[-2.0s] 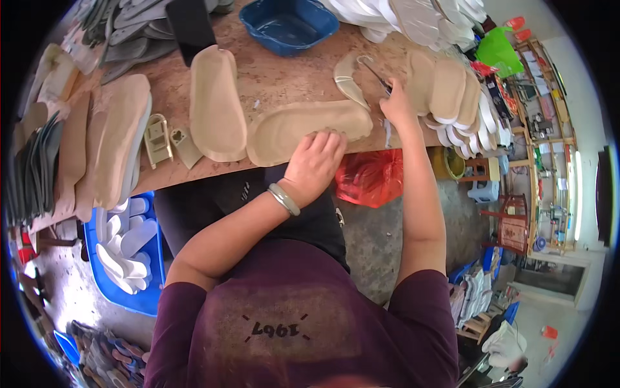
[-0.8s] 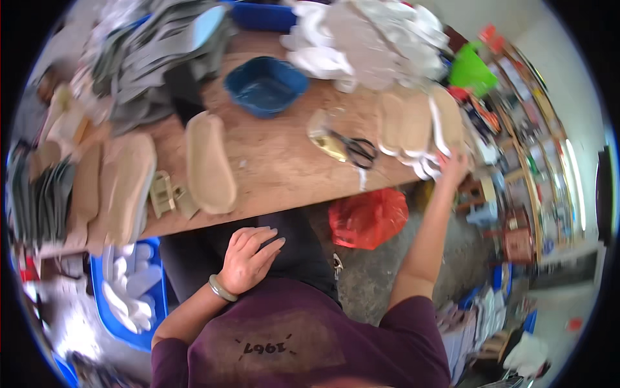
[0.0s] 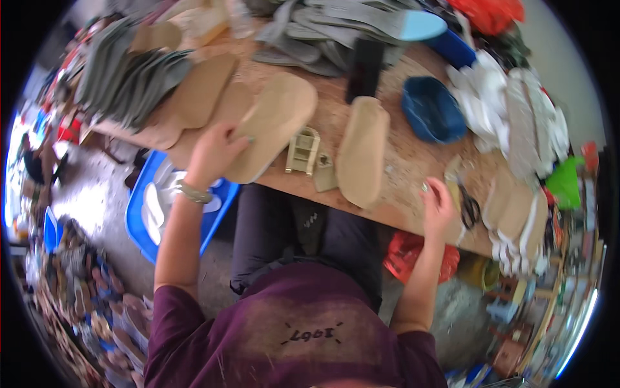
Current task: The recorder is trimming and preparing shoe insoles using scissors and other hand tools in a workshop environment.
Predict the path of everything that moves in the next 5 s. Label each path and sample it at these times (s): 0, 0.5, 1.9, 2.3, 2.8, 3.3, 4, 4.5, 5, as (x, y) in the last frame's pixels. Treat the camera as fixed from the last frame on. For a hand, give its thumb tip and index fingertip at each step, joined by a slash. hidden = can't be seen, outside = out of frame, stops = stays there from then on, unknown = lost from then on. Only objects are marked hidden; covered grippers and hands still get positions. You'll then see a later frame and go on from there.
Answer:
tan fabric-covered white insole: (363, 151) (363, 151) (363, 151) (347, 155) (349, 173) (338, 208) (338, 208) (343, 206) (345, 210)
tan fabric-covered white insole: (271, 126) (216, 110) (432, 208) stops
left hand: (243, 139)/(232, 131) (170, 128)/(171, 132) (388, 185)/(380, 175) (344, 130)/(332, 113) (341, 128)/(334, 97) (323, 173)/(314, 141) (336, 157)/(329, 128) (346, 161)/(342, 133) (353, 163)/(352, 135)
right hand: (430, 188)/(431, 179) (405, 188)/(410, 169) (426, 165)/(423, 152) (358, 121)/(366, 109) (363, 132)/(372, 111) (345, 167)/(350, 144) (369, 147)/(360, 135) (365, 151)/(370, 143) (386, 144)/(376, 135)

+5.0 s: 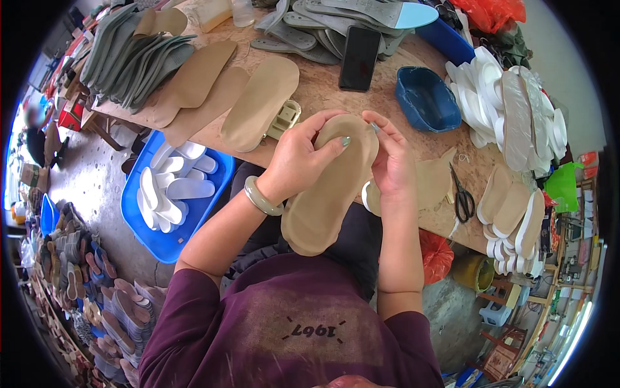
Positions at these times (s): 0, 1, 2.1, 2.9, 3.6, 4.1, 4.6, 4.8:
black-handled scissors: (461, 197) (461, 197) (461, 197) (461, 197) (461, 197) (452, 188) (483, 211) (471, 199)
tan fabric-covered white insole: (329, 185) (412, 195) (434, 220) (435, 218) (540, 220) stops
tan fabric-covered white insole: (422, 184) (422, 184) (422, 184) (422, 184) (419, 185) (400, 173) (396, 182) (390, 181)
left hand: (341, 142)/(341, 115) (437, 132)/(439, 139) (462, 173)/(463, 160) (454, 149)/(455, 148) (373, 212)/(392, 194) (343, 183)/(359, 167) (378, 216)/(390, 206) (381, 228)/(400, 206)
right hand: (375, 125)/(366, 117) (401, 240)/(409, 208) (413, 262)/(421, 236) (426, 262)/(433, 237) (510, 207)/(513, 199) (455, 201)/(460, 183) (478, 220)/(484, 201) (478, 211)/(474, 187)

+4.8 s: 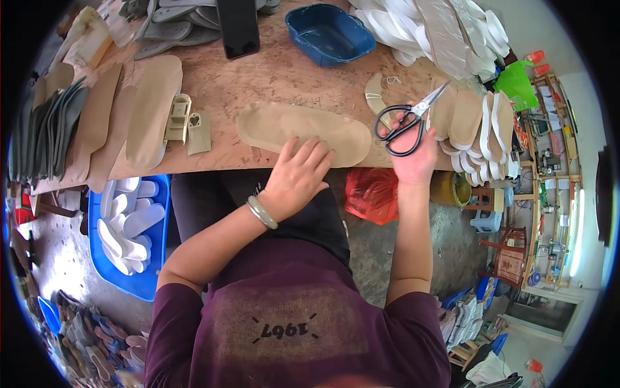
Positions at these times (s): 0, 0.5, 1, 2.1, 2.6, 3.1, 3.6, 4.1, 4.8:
black-handled scissors: (411, 120) (334, 159) (330, 161) (340, 114) (343, 102) (308, 97) (305, 79) (269, 88) (313, 69)
tan fabric-covered white insole: (304, 133) (301, 132) (301, 131) (300, 134) (303, 134) (300, 132) (297, 132) (291, 130) (289, 140)
left hand: (323, 184)/(333, 155) (319, 176)/(329, 157) (317, 175)/(330, 158) (308, 168)/(317, 146) (307, 169)/(318, 151) (309, 170)/(318, 153) (309, 170)/(316, 152) (304, 166)/(310, 148) (308, 182)/(298, 157)
right hand: (424, 130)/(411, 106) (344, 159)/(328, 146) (336, 158)/(323, 143) (339, 121)/(340, 104) (339, 108)/(341, 94) (304, 108)/(305, 90) (301, 78)/(308, 62) (271, 102)/(266, 86) (311, 71)/(318, 56)

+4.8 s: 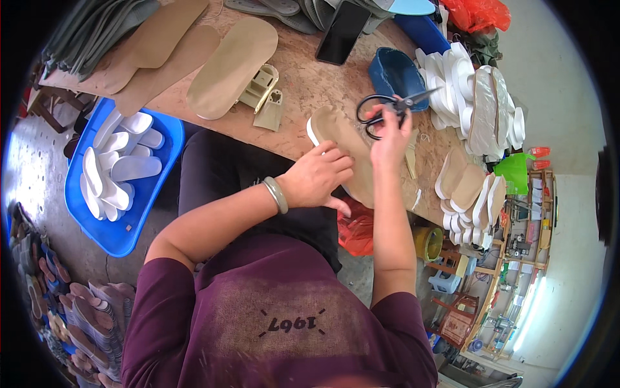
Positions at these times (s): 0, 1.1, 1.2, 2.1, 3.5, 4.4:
black-handled scissors: (393, 109) (354, 127) (382, 113) (368, 106) (408, 157) (382, 186)
tan fabric-covered white insole: (350, 154) (347, 169) (350, 168) (351, 171) (337, 144) (330, 164)
left hand: (349, 195)/(350, 171) (351, 202)/(357, 157) (353, 201)/(358, 156) (354, 204)/(357, 162) (351, 187)/(361, 166) (349, 200)/(363, 179)
right hand: (386, 107)/(393, 97) (350, 132)/(344, 120) (359, 119)/(359, 111) (360, 116)/(362, 101) (423, 157)/(426, 143) (375, 180)/(372, 169)

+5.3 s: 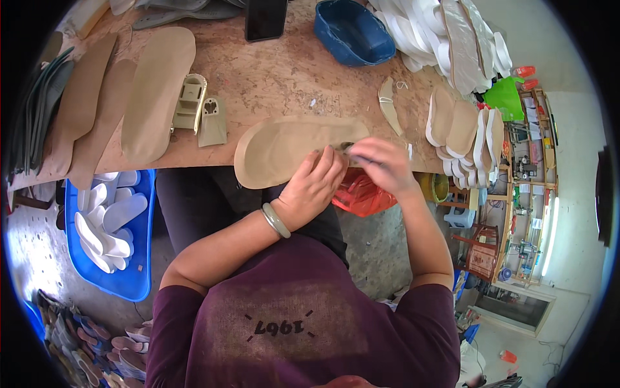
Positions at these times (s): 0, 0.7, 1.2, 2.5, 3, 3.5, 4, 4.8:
black-handled scissors: (360, 158) (361, 156) (369, 134) (367, 110) (368, 104) (338, 124) (333, 118) (354, 102)
tan fabric-covered white insole: (301, 147) (304, 147) (303, 146) (310, 129) stops
right hand: (362, 153)/(357, 144) (349, 142)/(342, 137) (360, 133)/(354, 124) (345, 111)/(343, 101) (347, 110)/(344, 101) (329, 124)/(322, 116) (325, 119)/(316, 111) (334, 100)/(331, 88)

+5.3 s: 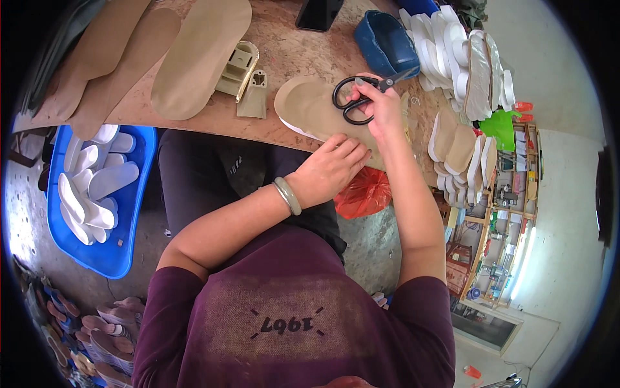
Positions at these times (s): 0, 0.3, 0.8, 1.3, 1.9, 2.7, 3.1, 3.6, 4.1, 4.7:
black-handled scissors: (370, 92) (335, 109) (385, 85) (383, 65) (391, 124) (407, 114) (340, 105) (393, 77) (372, 74) (350, 91)
tan fabric-covered white insole: (337, 118) (332, 111) (336, 112) (333, 109) (333, 109) (323, 127) (319, 126) (325, 127) stops
left hand: (348, 172)/(366, 151) (347, 172)/(361, 152) (348, 180)/(359, 146) (346, 174)/(356, 147) (343, 171)/(357, 149) (356, 160)/(344, 127) (359, 173)/(341, 127) (358, 172)/(347, 123) (359, 172)/(348, 126) (355, 178)/(349, 129)
right hand: (357, 83)/(355, 76) (327, 96)/(321, 89) (366, 79)/(365, 70) (359, 60)/(355, 54) (375, 127)/(372, 123) (393, 108)/(391, 98) (334, 112)/(327, 97) (376, 69)/(372, 59) (355, 70)/(352, 61) (337, 86)/(336, 78)

